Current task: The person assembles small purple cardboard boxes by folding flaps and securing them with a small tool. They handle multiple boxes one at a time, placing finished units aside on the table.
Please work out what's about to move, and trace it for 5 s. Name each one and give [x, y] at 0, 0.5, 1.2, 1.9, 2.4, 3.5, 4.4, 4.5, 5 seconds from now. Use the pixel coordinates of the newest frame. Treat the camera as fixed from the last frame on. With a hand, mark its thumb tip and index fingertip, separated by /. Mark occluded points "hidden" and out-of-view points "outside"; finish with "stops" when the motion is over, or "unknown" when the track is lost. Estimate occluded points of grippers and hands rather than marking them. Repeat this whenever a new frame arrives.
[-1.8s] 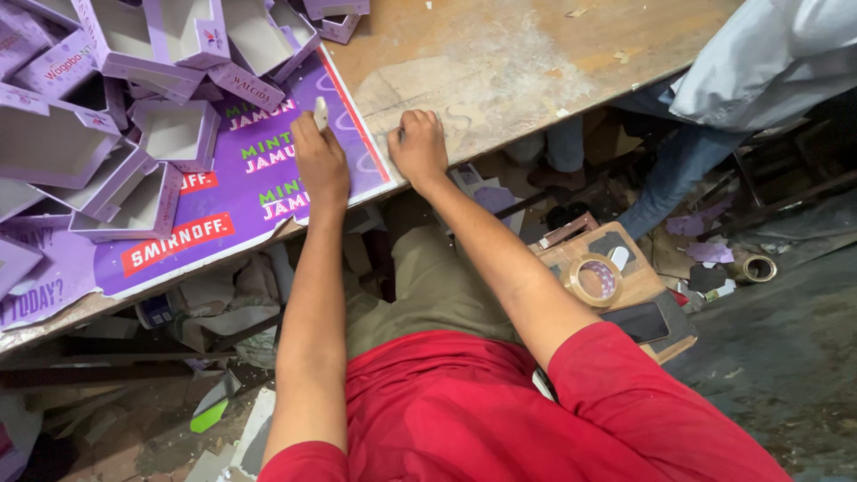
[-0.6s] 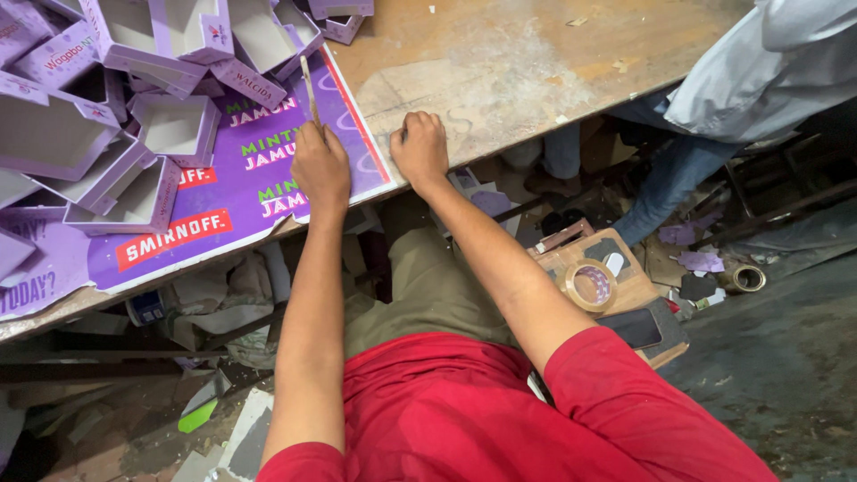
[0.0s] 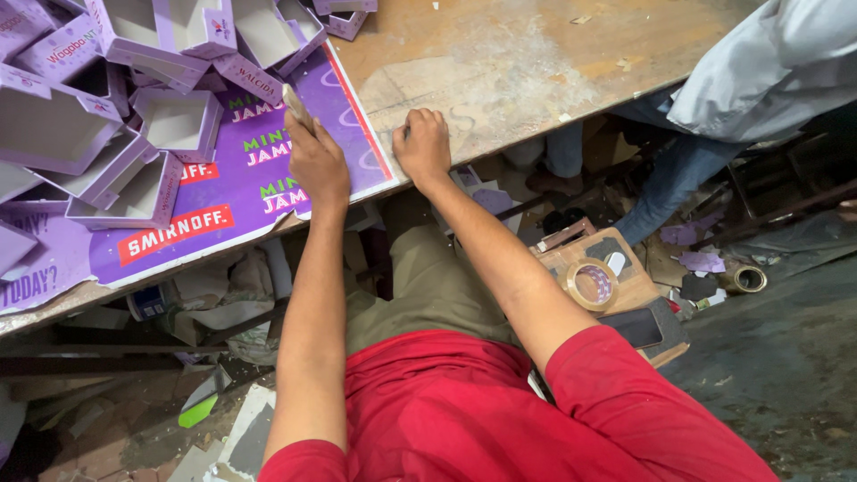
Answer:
small flat pale folding tool: [297, 108] [306, 92] [298, 90] [300, 94] [333, 93] [348, 101] [363, 91] [369, 124] [381, 75]
small purple cardboard box: hidden hidden hidden [569, 33] hidden [468, 84] [413, 49] [402, 42] [401, 36]
left hand: [315, 121]/[288, 105] [323, 127]/[304, 110] [319, 128]/[299, 116] [319, 130]/[305, 131] [332, 124]/[320, 124] [335, 131]/[330, 130] [348, 131]/[346, 105] [358, 136]/[360, 116] [367, 102]/[377, 69]
right hand: [403, 126]/[408, 129] [402, 127]/[408, 127] [404, 126]/[409, 127] [405, 129]/[411, 131] [478, 48]/[485, 42] [486, 65]/[504, 38] [448, 75]/[444, 47] [439, 77]/[429, 46] [426, 69]/[426, 34]

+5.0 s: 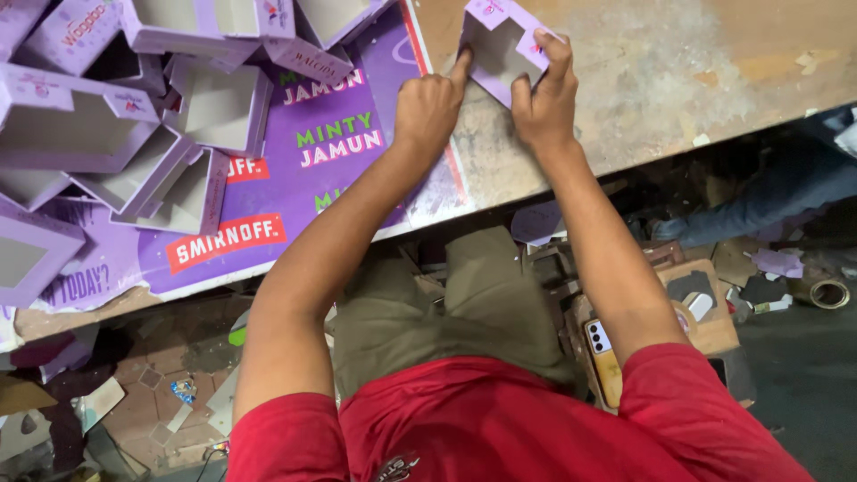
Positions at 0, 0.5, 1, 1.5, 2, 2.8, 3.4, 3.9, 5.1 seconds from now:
small flat pale folding tool: [463, 56] [471, 65] [479, 74] [487, 84] [444, 61] [457, 48] [488, 90] [425, 81] [501, 126]
small purple cardboard box: [509, 51] [497, 35] [488, 41] [491, 44] [494, 46] [498, 33] [489, 44] [510, 75] [486, 95]
left hand: [439, 91]/[460, 47] [470, 130]/[500, 89] [477, 135]/[503, 88] [465, 124]/[486, 77] [435, 86]/[456, 41] [439, 72]/[466, 34] [469, 117]/[483, 86] [427, 111]/[417, 63] [489, 154]/[501, 114]
right hand: [528, 74]/[542, 32] [524, 65]/[535, 32] [518, 67]/[529, 32] [514, 67]/[529, 32] [511, 65]/[528, 29] [509, 59]/[525, 26] [510, 66]/[525, 32] [545, 71]/[599, 26] [488, 131]/[526, 101]

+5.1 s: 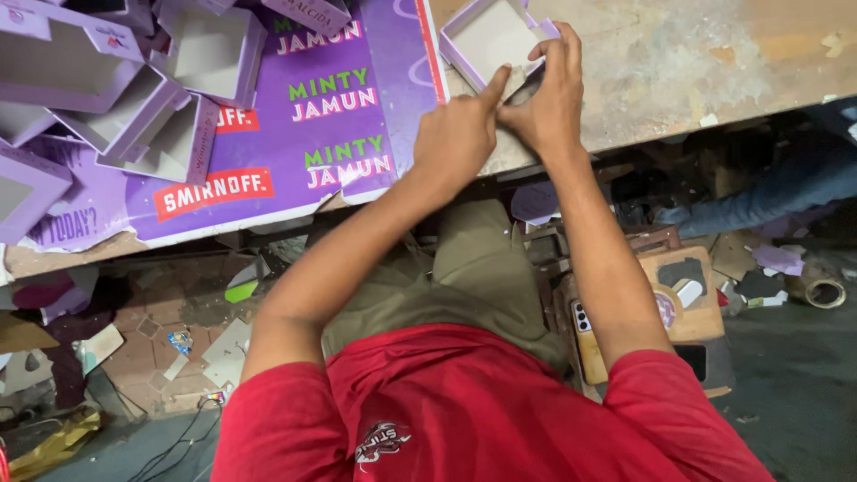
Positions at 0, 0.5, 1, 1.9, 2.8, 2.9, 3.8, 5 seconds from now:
small flat pale folding tool: [509, 83] [398, 11] outside hidden hidden [421, 3] hidden [408, 67]
small purple cardboard box: [495, 44] [494, 40] [486, 71] [476, 66] [458, 65] [457, 65] [459, 60] [444, 56]
left hand: [494, 112]/[510, 70] [389, 33]/outside [462, 9]/outside outside unknown
right hand: [496, 90]/[538, 59] [490, 92]/[518, 78] [533, 74]/[503, 84] [518, 80]/[499, 94] [493, 85]/[486, 99] [493, 87]/[487, 103] [475, 103]/[489, 104] [457, 94]/[464, 58]

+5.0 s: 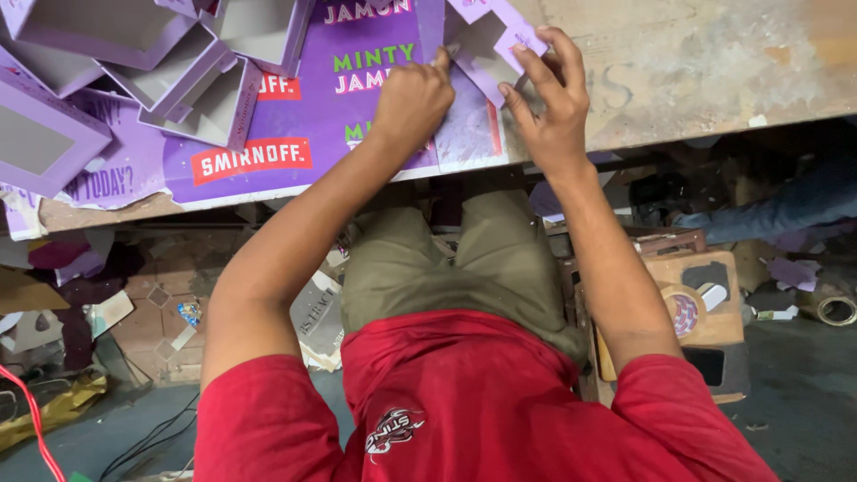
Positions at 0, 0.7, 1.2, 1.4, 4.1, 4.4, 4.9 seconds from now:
small flat pale folding tool: [449, 54] [443, 54] [486, 97] [454, 48] [330, 40] [512, 99] [552, 36]
small purple cardboard box: hidden hidden hidden [756, 25] [675, 33] [624, 44] [618, 30]
left hand: [425, 79]/[434, 45] [434, 70]/[438, 40] [456, 108]/[469, 85] [435, 74]/[443, 43] [342, 76]/[333, 25] [491, 119]/[497, 93] [523, 72]/[541, 32]
right hand: [501, 86]/[515, 48] [499, 80]/[512, 40] [496, 87]/[509, 46] [513, 74]/[538, 32] [715, 35]/[765, 1] [636, 71]/[682, 23] [615, 65]/[663, 27]

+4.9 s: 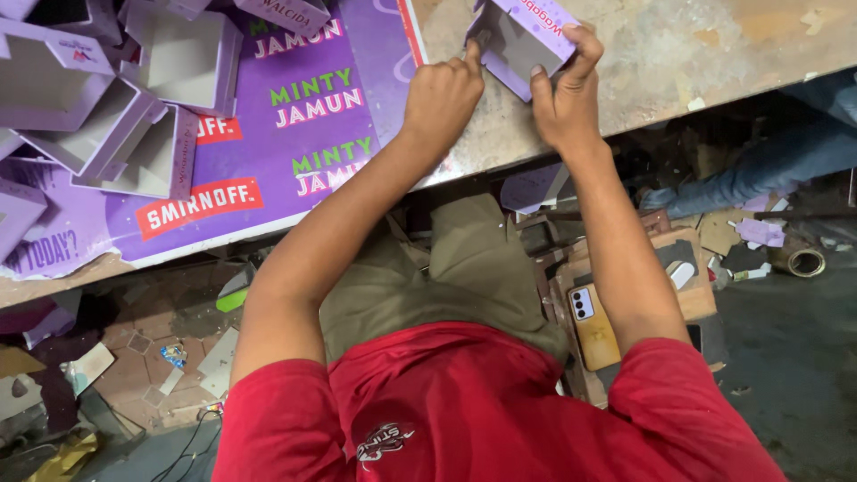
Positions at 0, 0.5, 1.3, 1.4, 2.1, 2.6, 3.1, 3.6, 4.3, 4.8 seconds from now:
small flat pale folding tool: [478, 43] [471, 12] [479, 80] [440, 67] [426, 41] [429, 35] [431, 28] [460, 40] [511, 60] outside
small purple cardboard box: [522, 40] [502, 38] [477, 35] [476, 34] [478, 39] [474, 46] [489, 35] [512, 26] [507, 19] [507, 19]
left hand: [457, 81]/[468, 40] [448, 63]/[459, 16] [456, 101]/[464, 70] [437, 94]/[443, 60] [425, 76]/[425, 62] [474, 104]/[481, 90] [413, 62]/[421, 26] [413, 48]/outside [485, 93]/[508, 46] [419, 15]/outside

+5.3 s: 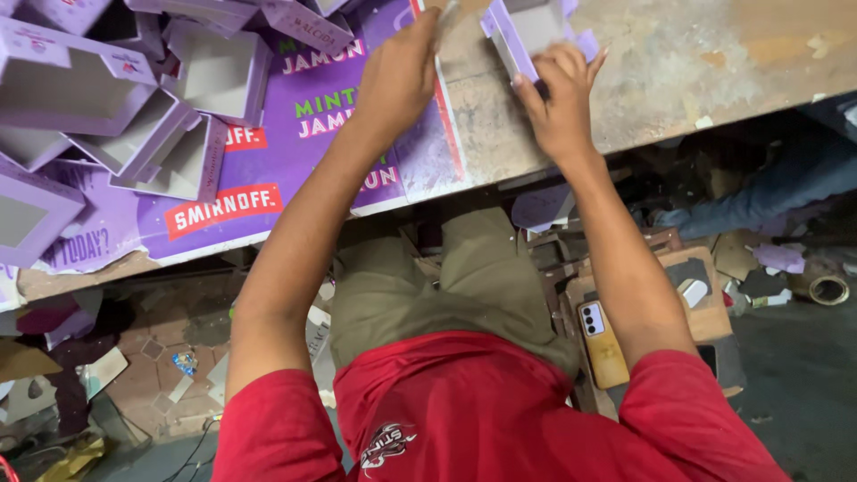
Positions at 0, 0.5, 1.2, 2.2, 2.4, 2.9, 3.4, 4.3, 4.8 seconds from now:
small flat pale folding tool: [445, 17] [380, 44] hidden hidden [442, 28] [444, 37] [516, 143] [498, 104] [392, 85]
small purple cardboard box: [536, 36] [498, 63] [501, 65] [507, 63] [516, 58] [500, 71] [498, 67] [496, 68] [530, 60]
left hand: [431, 46]/[436, 7] [470, 14]/[469, 4] [476, 37]/[484, 12] unknown
right hand: [516, 78]/[527, 76] [519, 78]/[500, 69] [522, 76]/[501, 67] [563, 67]/[532, 57] [543, 70]/[528, 61] [484, 142]/[551, 50] [486, 120]/[567, 42] [486, 118]/[556, 48] [513, 104]/[532, 63]

